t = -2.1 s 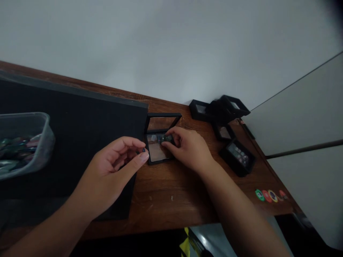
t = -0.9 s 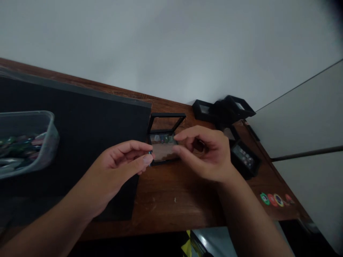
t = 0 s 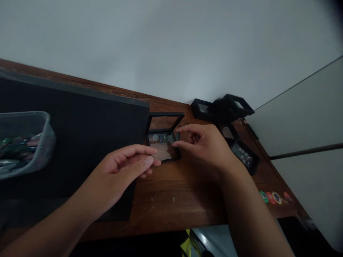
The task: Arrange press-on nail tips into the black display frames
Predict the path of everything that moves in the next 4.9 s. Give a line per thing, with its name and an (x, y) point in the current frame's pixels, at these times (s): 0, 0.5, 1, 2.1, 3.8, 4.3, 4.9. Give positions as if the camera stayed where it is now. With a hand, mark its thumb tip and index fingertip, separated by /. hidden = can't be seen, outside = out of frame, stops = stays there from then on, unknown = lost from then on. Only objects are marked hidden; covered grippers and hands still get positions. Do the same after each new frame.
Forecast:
teal blue nail tip: (178, 136) (172, 140) (168, 140) stops
left hand: (153, 154)/(155, 154) (144, 147)/(154, 156) (148, 158)/(153, 153) (151, 168)/(155, 153) unknown
right hand: (174, 145)/(176, 134) (168, 148)/(171, 138) (165, 147)/(167, 138) (167, 144)/(169, 135) (174, 132)/(173, 140) (178, 128)/(174, 139) (168, 145)/(166, 135)

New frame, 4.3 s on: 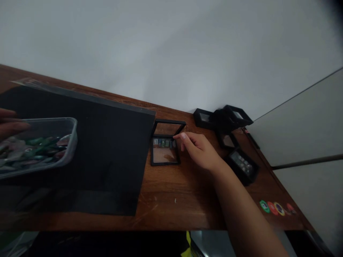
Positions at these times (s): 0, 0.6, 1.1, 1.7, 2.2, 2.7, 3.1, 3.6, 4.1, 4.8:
light green nail tip: hidden hidden hidden hidden (161, 153) (153, 150) (155, 148) (155, 147) (153, 144) (154, 150)
mauve nail tip: hidden hidden (158, 145) (163, 154) hidden hidden hidden hidden hidden hidden
right hand: (180, 134)/(177, 145) (171, 149)/(169, 140) (163, 160)/(159, 148) (164, 158)/(163, 154) (166, 155)/(167, 155) (169, 147)/(170, 148) (171, 146)/(172, 148) (172, 148)/(172, 148) (174, 151)/(175, 153) (172, 156)/(173, 159)

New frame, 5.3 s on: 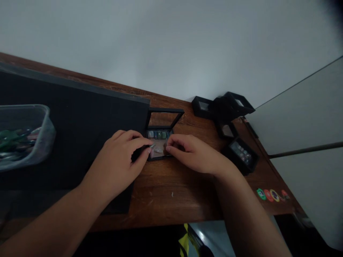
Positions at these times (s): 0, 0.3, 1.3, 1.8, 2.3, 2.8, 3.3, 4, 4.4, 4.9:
silver glitter nail tip: (159, 150) (159, 150) hidden hidden hidden hidden hidden hidden (171, 143) (171, 142)
left hand: (149, 148)/(153, 144) (151, 151)/(153, 144) (154, 150)/(157, 140) (158, 153)/(162, 149) (159, 153)/(166, 146) (159, 156)/(165, 155) (159, 156)/(161, 155) (159, 151)/(159, 150) (158, 153)/(158, 150) (155, 150)/(157, 143)
right hand: (168, 148)/(169, 153) (168, 149)/(169, 153) (170, 148)/(172, 153) (173, 149)/(173, 152) (174, 147)/(173, 146) (173, 152)/(171, 148) (171, 150)/(168, 152) (170, 140)/(166, 143) (177, 136)/(174, 136) (176, 137)/(166, 134)

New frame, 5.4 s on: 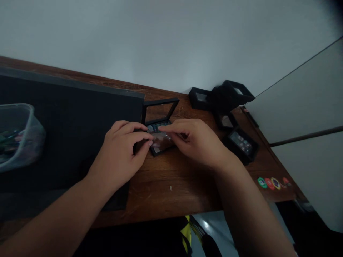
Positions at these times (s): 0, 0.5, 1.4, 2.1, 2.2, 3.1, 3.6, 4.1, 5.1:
silver glitter nail tip: (167, 137) (167, 137) (167, 137) hidden hidden hidden hidden (167, 147) (166, 144)
left hand: (150, 141)/(153, 140) (149, 140)/(153, 137) (153, 147)/(154, 146) (154, 151)/(154, 153) (153, 150)/(154, 152) (147, 144)/(148, 144) (143, 142)/(143, 141) (143, 143)/(143, 139) (157, 157)/(161, 155)
right hand: (171, 133)/(157, 131) (170, 134)/(155, 127) (173, 131)/(159, 125) (162, 139)/(158, 138) (161, 140)/(158, 139) (168, 142)/(164, 147) (168, 152)/(165, 152) (174, 153)/(168, 145) (183, 138)/(174, 131)

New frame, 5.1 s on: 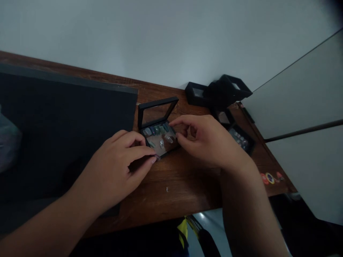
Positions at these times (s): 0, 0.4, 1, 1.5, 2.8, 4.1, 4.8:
right hand: (179, 136)/(170, 129) (179, 143)/(164, 138) (181, 141)/(167, 135) (182, 149)/(165, 125) (188, 168)/(174, 124) (163, 162)/(156, 160) (161, 159)/(156, 158)

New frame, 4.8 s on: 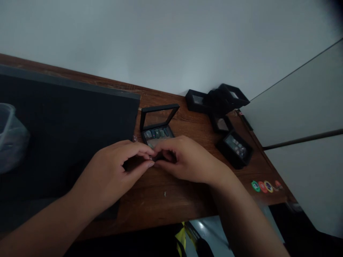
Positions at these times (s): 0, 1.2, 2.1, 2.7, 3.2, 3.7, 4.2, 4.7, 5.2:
mauve nail tip: (152, 158) (158, 145) (157, 153) (157, 147) hidden hidden hidden (155, 144) (155, 144)
left hand: (151, 161)/(153, 155) (134, 142)/(133, 125) (138, 146)/(141, 138) (142, 147)/(143, 146) (143, 148)/(143, 148) stops
right hand: (160, 164)/(155, 162) (158, 148)/(159, 149) (154, 160)/(158, 159) (155, 153)/(159, 154) (156, 146)/(157, 148) (161, 136)/(164, 145) (156, 146)/(156, 141) (164, 147)/(157, 144) (161, 147)/(164, 145)

